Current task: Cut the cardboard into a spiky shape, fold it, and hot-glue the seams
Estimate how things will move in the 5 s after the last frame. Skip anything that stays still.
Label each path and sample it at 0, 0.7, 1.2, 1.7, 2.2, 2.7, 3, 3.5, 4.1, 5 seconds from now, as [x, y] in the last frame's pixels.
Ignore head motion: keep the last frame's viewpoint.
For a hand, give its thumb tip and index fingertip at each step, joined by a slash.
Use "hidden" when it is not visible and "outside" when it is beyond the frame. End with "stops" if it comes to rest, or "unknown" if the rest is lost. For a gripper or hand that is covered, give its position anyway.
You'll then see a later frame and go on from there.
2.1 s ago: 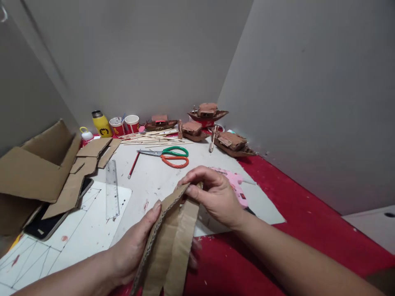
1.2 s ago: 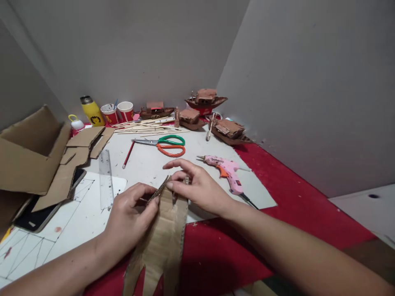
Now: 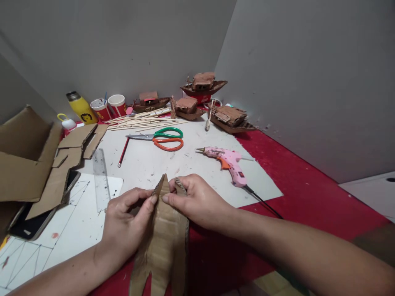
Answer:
left hand: [155, 198]/[157, 201] [157, 197]/[157, 197] [163, 205]/[160, 203] [163, 203]/[158, 199] [154, 195]/[157, 191] [155, 195]/[160, 188] [155, 195]/[161, 188] [154, 195]/[161, 191] [153, 196]/[163, 185] [156, 198]/[165, 186]
right hand: [163, 202]/[173, 203] [161, 199]/[167, 207] [165, 204]/[165, 207] [164, 199]/[165, 206] [163, 193]/[168, 204] [164, 192]/[170, 203] [164, 191]/[170, 203] [162, 193]/[170, 203] [157, 194]/[152, 202] [166, 188]/[152, 176]

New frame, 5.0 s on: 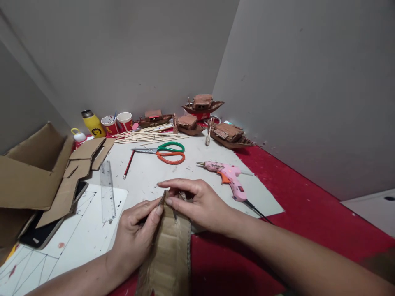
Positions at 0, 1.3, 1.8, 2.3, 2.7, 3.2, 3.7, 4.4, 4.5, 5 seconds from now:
spiky cardboard cutout: [167, 253] [168, 260] [166, 257] [168, 255] [166, 251] [168, 252] [167, 251] [167, 249] [165, 253] [158, 247]
left hand: [160, 209]/[169, 198] [164, 201]/[176, 201] [164, 201]/[174, 201] [165, 202]/[177, 203] [154, 194]/[167, 199] [163, 209]/[165, 211] [166, 206]/[165, 197] [166, 202]/[167, 194] [165, 202]/[167, 194] [155, 194]/[157, 191]
right hand: [169, 199]/[157, 188] [173, 201]/[166, 200] [169, 207]/[161, 195] [176, 207]/[164, 208] [173, 206]/[170, 206] [172, 205]/[170, 204] [172, 202]/[170, 203] [171, 199]/[170, 201] [170, 199]/[168, 200] [232, 182]/[248, 190]

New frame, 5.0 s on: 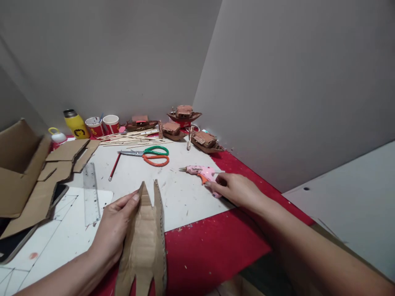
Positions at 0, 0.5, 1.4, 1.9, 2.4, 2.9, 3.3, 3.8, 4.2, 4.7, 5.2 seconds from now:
spiky cardboard cutout: [145, 243] [144, 244] [147, 229] [147, 229] [147, 230] [147, 230] [147, 231] [145, 231] [145, 237] [147, 244] [149, 235]
pink hot glue gun: [206, 174] [230, 156] [182, 200] [180, 201] [180, 206] [180, 207] [179, 206] [181, 180] [176, 173] stops
left hand: [143, 193]/[144, 191] [143, 196]/[145, 194] [143, 192]/[144, 192] [144, 190]/[140, 199] [143, 191]/[139, 202] [144, 191]/[139, 203] [144, 191]/[138, 205] [141, 191]/[136, 201] [141, 195]/[137, 200] [142, 200]/[138, 202] [146, 196]/[142, 199]
right hand: [209, 181]/[221, 187] [223, 176]/[221, 171] [172, 209]/[183, 209] [172, 208]/[180, 209] [180, 216]/[183, 215] [182, 216]/[182, 215] [182, 213]/[182, 215] [184, 185]/[187, 188] [178, 186]/[173, 177] [150, 199]/[152, 201] [151, 196]/[149, 197]

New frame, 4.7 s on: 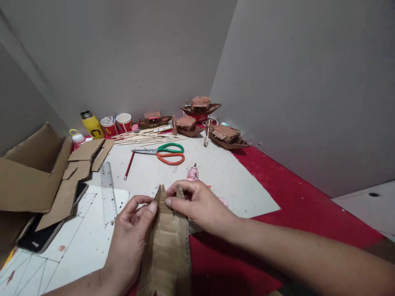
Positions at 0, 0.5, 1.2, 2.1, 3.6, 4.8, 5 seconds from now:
spiky cardboard cutout: [165, 251] [167, 241] [167, 243] [167, 242] [169, 237] [160, 238] [160, 238]
pink hot glue gun: [193, 174] [193, 174] [193, 174] [193, 174] [193, 174] [193, 174] [196, 185]
left hand: [158, 203]/[153, 204] [162, 199]/[158, 201] [159, 194]/[164, 192] [160, 195]/[166, 186] [165, 201]/[163, 188] [153, 198]/[152, 194] [152, 197]/[152, 195]
right hand: [166, 202]/[168, 203] [167, 198]/[164, 199] [168, 198]/[165, 203] [168, 195]/[158, 190] [168, 199]/[170, 202] [192, 186]/[194, 183] [200, 199]/[202, 194]

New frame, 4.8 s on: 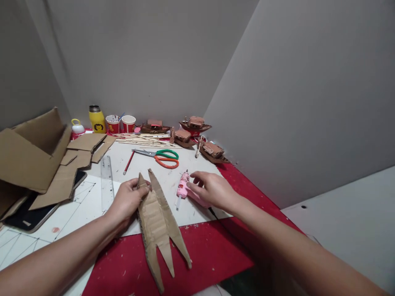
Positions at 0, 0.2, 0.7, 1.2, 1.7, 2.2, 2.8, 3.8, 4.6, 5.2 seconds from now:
spiky cardboard cutout: [157, 224] [157, 223] [155, 218] [147, 216] [153, 216] [153, 216] [152, 219] [152, 223] stops
pink hot glue gun: [184, 187] [185, 189] [221, 173] [202, 181] [203, 187] [205, 189] [205, 190] [205, 193] stops
left hand: [155, 189]/[153, 186] [154, 188]/[153, 187] [155, 183]/[152, 179] [161, 180]/[165, 184] [166, 184]/[169, 193] [162, 180]/[167, 189] [162, 182]/[165, 192] [162, 183]/[166, 194] [164, 182]/[170, 190] [166, 182]/[172, 190]
right hand: [187, 184]/[187, 183] [191, 198]/[192, 194] [211, 175]/[205, 175] [190, 178]/[189, 191] [193, 187]/[190, 202] [196, 191]/[195, 207] [197, 192]/[198, 210] [198, 199]/[200, 210] [203, 204]/[196, 212] [203, 205]/[194, 208]

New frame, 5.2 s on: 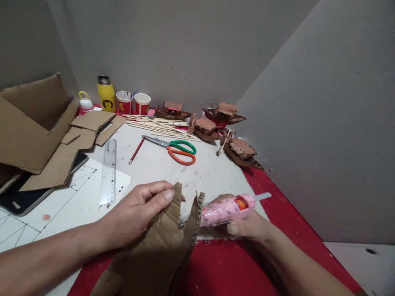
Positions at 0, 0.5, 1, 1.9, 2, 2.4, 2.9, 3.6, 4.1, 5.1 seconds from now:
spiky cardboard cutout: [153, 251] [141, 233] [143, 240] [149, 253] [151, 252] [154, 254] [156, 256] [158, 263] [158, 258] [159, 262]
pink hot glue gun: [227, 210] [220, 185] [221, 189] stops
left hand: [178, 191]/[184, 203] [158, 173]/[155, 187] [156, 178]/[156, 187] [160, 187]/[165, 188] [161, 187]/[164, 188] [164, 187]/[168, 188] [167, 192]/[171, 186] [167, 194]/[171, 183] [169, 191]/[175, 184] [168, 188]/[170, 189]
right hand: [226, 230]/[208, 224] [209, 194]/[196, 183] [239, 190]/[233, 178] [165, 192]/[166, 205] [167, 191]/[168, 204] [168, 191]/[173, 206] [169, 191]/[167, 204] [168, 190]/[165, 203] [169, 189]/[167, 205] [163, 198]/[158, 203]

